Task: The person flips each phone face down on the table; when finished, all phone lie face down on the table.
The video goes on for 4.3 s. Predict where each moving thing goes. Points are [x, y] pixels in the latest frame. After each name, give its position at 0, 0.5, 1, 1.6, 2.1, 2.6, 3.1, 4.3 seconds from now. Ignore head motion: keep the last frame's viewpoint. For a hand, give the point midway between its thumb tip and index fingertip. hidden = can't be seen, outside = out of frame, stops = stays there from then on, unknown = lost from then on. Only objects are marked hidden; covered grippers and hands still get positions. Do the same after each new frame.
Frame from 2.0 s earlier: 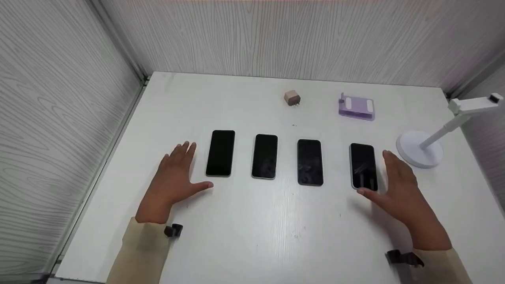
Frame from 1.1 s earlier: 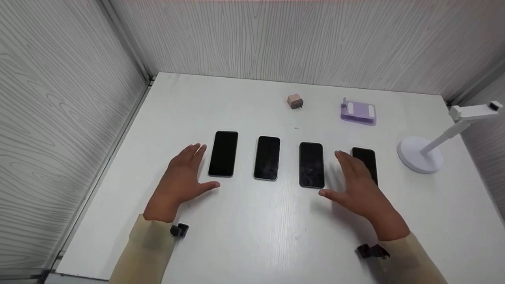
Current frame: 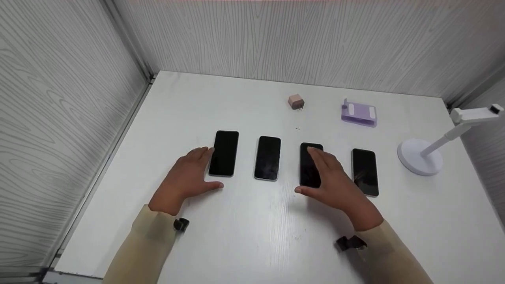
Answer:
right hand: [298, 165] [284, 163] [271, 158] [259, 155] [244, 156] [234, 164] [228, 170] [224, 164]

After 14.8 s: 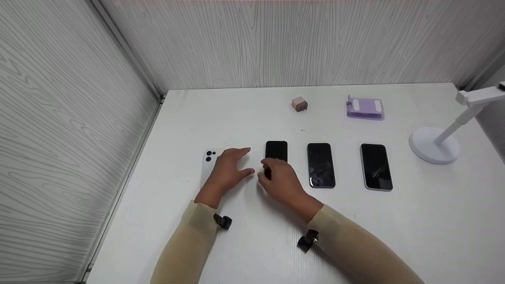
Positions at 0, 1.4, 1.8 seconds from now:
left hand: [248, 155] [264, 166] [265, 167]
right hand: [257, 164] [281, 161] [278, 157]

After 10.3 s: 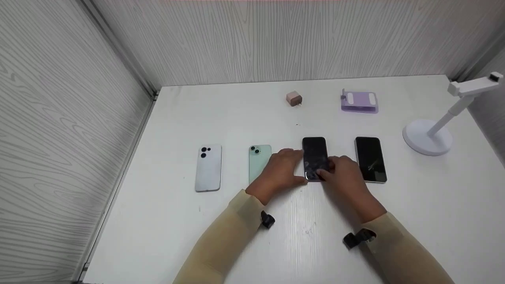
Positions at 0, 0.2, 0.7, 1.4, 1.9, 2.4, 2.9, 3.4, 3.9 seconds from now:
left hand: [301, 162] [303, 162] [303, 163] [301, 163] [302, 164] [304, 142] [311, 130] [307, 133] [302, 137]
right hand: [319, 164] [319, 163] [318, 160] [317, 160] [315, 164] [315, 165] [315, 167] [311, 169] [306, 172]

